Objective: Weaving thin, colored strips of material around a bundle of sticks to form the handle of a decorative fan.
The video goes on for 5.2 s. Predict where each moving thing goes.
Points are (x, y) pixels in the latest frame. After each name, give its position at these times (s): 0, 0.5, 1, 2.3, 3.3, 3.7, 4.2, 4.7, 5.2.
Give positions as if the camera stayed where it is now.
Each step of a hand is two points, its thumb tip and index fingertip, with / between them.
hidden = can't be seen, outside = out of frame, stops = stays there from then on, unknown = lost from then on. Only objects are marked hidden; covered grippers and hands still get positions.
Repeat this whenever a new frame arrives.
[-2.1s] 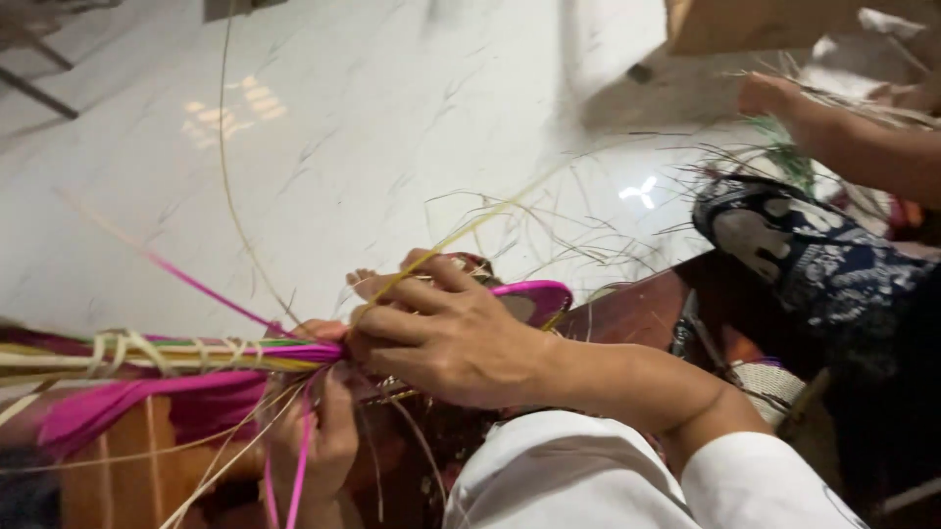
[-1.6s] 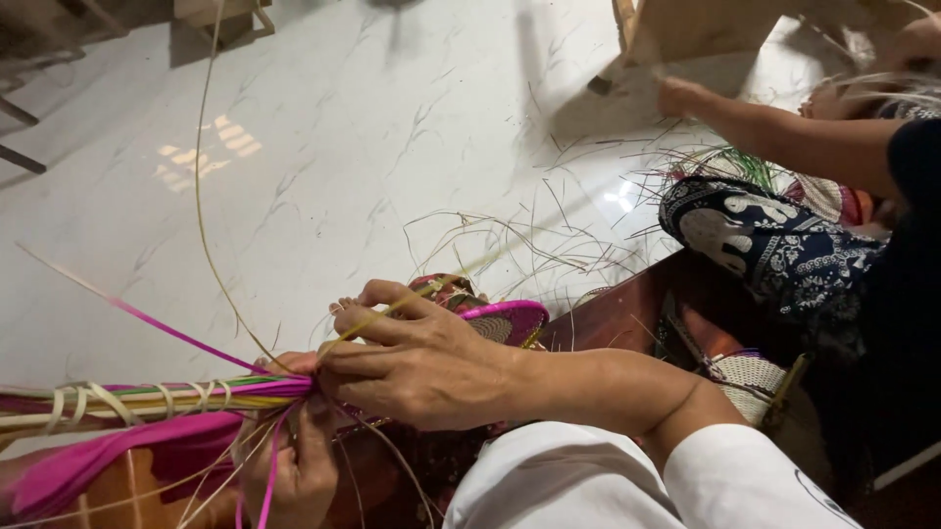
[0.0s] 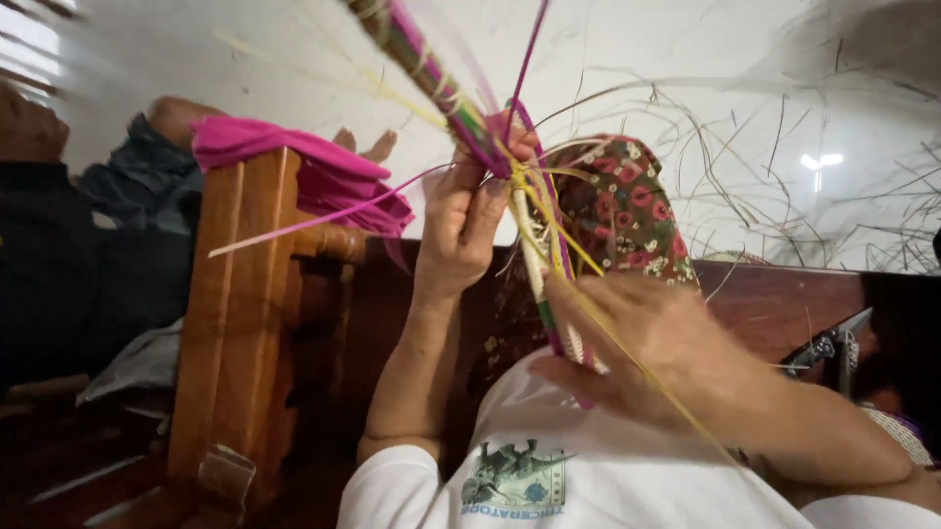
woven fan with bundled handle and colored strips: (520, 179) (533, 191) (537, 190) (553, 182) (566, 185) (535, 153) (517, 197) (524, 207) (512, 195)
left hand: (503, 182)/(523, 153) (515, 192)/(537, 170) (530, 195)/(537, 145) (542, 187)/(550, 166) (547, 182)/(555, 159) (514, 161)/(516, 139) (497, 192)/(517, 137) (491, 224)/(511, 187) (489, 199)/(499, 183)
right hand: (534, 358)/(542, 282) (548, 199)/(547, 177) (528, 123)/(544, 129) (584, 225)/(574, 210) (584, 225)/(562, 217) (536, 249)/(494, 222) (539, 190)/(533, 157) (542, 137)/(555, 137) (532, 141)/(520, 138)

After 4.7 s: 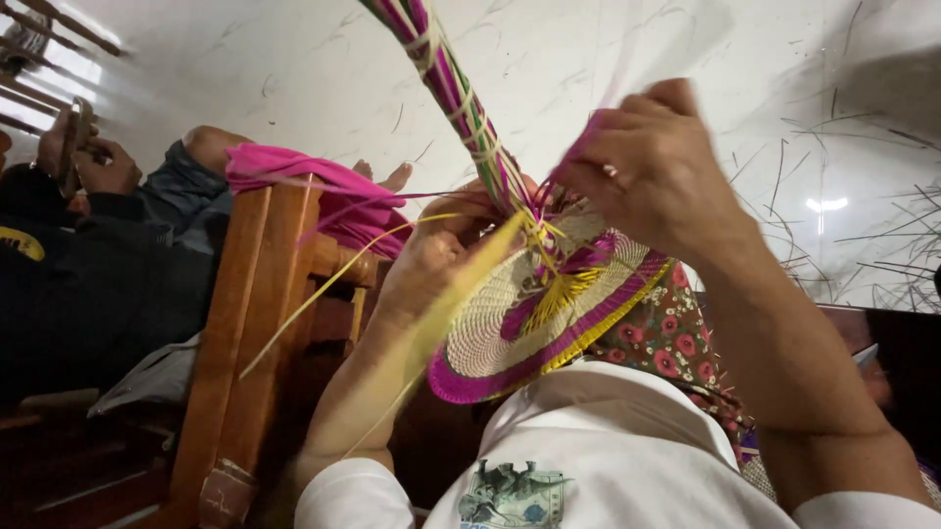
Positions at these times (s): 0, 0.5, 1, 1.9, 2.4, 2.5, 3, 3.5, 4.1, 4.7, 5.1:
woven fan with bundled handle and colored strips: (535, 232) (525, 220) (514, 210) (520, 214) (513, 219) (514, 221) (514, 207) (515, 215) (510, 217) (528, 221) (524, 217)
left hand: (504, 248)/(524, 214) (503, 224)/(513, 211) (510, 212)/(520, 189) (512, 205)/(527, 186) (501, 205)/(519, 190) (503, 210)/(520, 197) (509, 211)/(520, 199) (499, 215)/(506, 199) (491, 214)/(500, 216) (519, 219)/(519, 218) (522, 207)/(533, 188)
right hand: (553, 170)/(565, 170) (544, 172)/(534, 169) (509, 196)/(514, 185) (517, 262)/(511, 258) (539, 264)/(522, 279) (531, 238)/(520, 233) (493, 199)/(494, 199) (523, 179)/(505, 153) (529, 205)/(518, 188) (532, 215)/(529, 197) (547, 240)/(541, 222)

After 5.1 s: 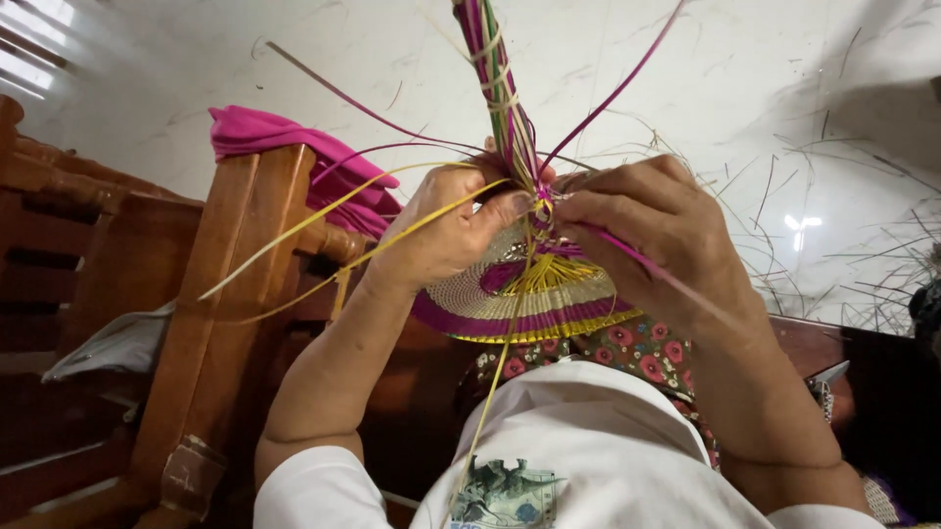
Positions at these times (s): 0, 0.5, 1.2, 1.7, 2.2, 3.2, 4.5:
left hand: (540, 200)/(549, 180) (529, 206)/(548, 192) (539, 224)/(560, 205) (536, 228)/(550, 208) (519, 225)/(514, 228) (545, 213)/(563, 197) (520, 198)/(541, 168)
right hand: (562, 236)/(559, 217) (533, 280)/(522, 266) (552, 251)/(557, 230) (559, 244)/(558, 231) (565, 226)/(582, 178) (585, 229)/(583, 195) (826, 39)/(831, 49)

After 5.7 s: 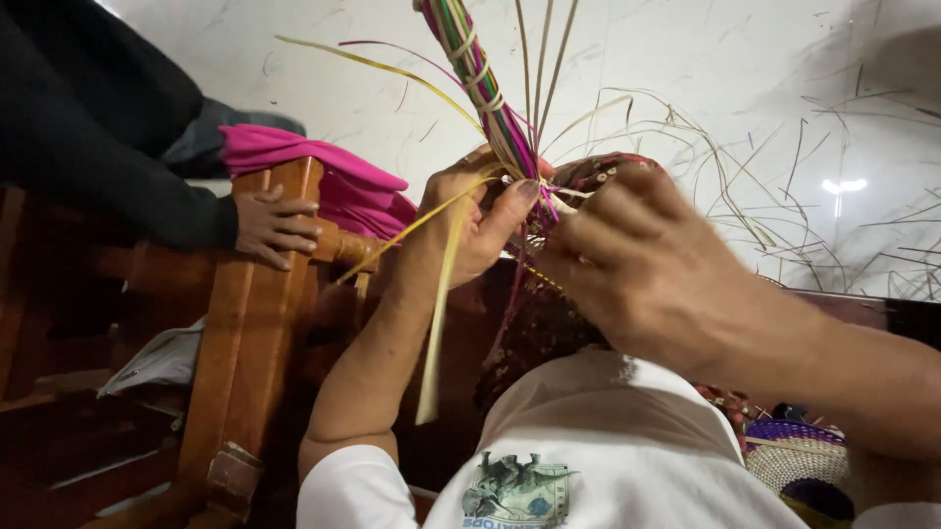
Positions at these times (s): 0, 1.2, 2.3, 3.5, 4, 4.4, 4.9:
woven fan with bundled handle and colored strips: (541, 198) (490, 177) (518, 191) (540, 187) (543, 187) (549, 191) (556, 186)
left hand: (536, 188)/(548, 176) (483, 170)/(497, 152) (504, 189)/(519, 166) (529, 185)/(542, 163) (535, 183)/(550, 167) (541, 183)/(556, 162) (547, 181)/(559, 157)
right hand: (567, 285)/(535, 258) (524, 280)/(514, 245) (540, 150)/(546, 161) (547, 149)/(559, 158) (562, 166)/(551, 155) (572, 139)/(563, 149) (590, 159)/(564, 152)

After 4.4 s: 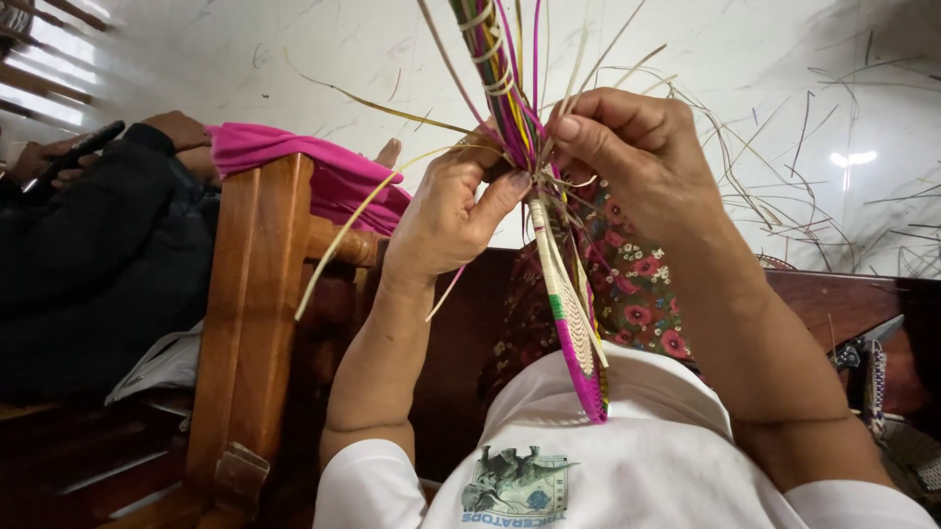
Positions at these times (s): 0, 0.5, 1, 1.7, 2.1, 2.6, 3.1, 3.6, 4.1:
left hand: (529, 175)/(545, 152) (534, 172)/(547, 146) (539, 172)/(557, 148) (538, 174)/(554, 147) (543, 169)/(537, 184) (524, 166)/(535, 158) (524, 177)/(535, 151) (526, 183)/(535, 165) (526, 182)/(534, 173)
right hand: (558, 127)/(550, 137) (579, 147)/(551, 142) (575, 157)/(577, 167) (594, 99)/(578, 44) (535, 133)/(552, 129) (504, 364)/(519, 360) (529, 407)/(522, 403) (539, 187)/(557, 175) (539, 187)/(550, 191)

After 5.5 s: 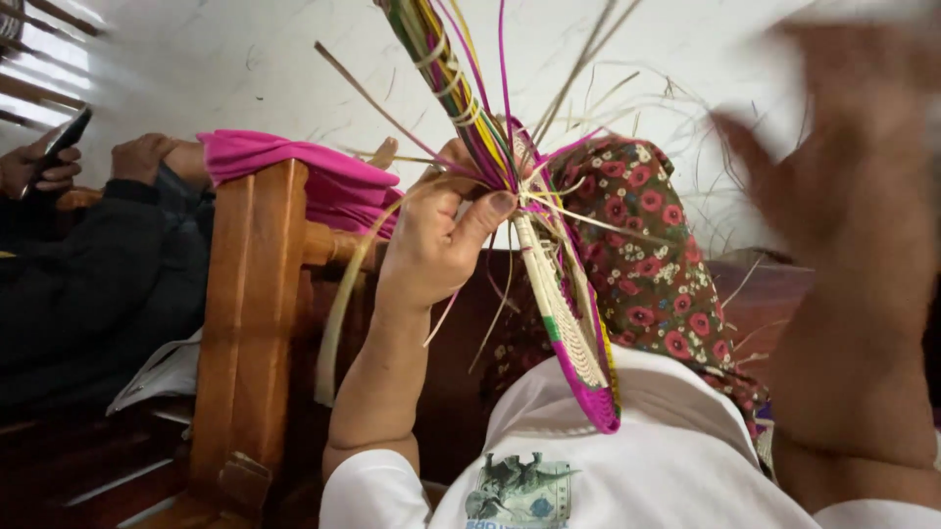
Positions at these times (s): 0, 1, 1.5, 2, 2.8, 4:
woven fan with bundled handle and colored strips: (522, 203) (543, 206) (533, 202) (524, 230) (529, 226) (526, 222)
left hand: (512, 192)/(523, 179) (535, 197)/(544, 172) (522, 199)/(530, 186) (516, 229)/(535, 200) (520, 222)/(535, 191) (510, 220)/(521, 182)

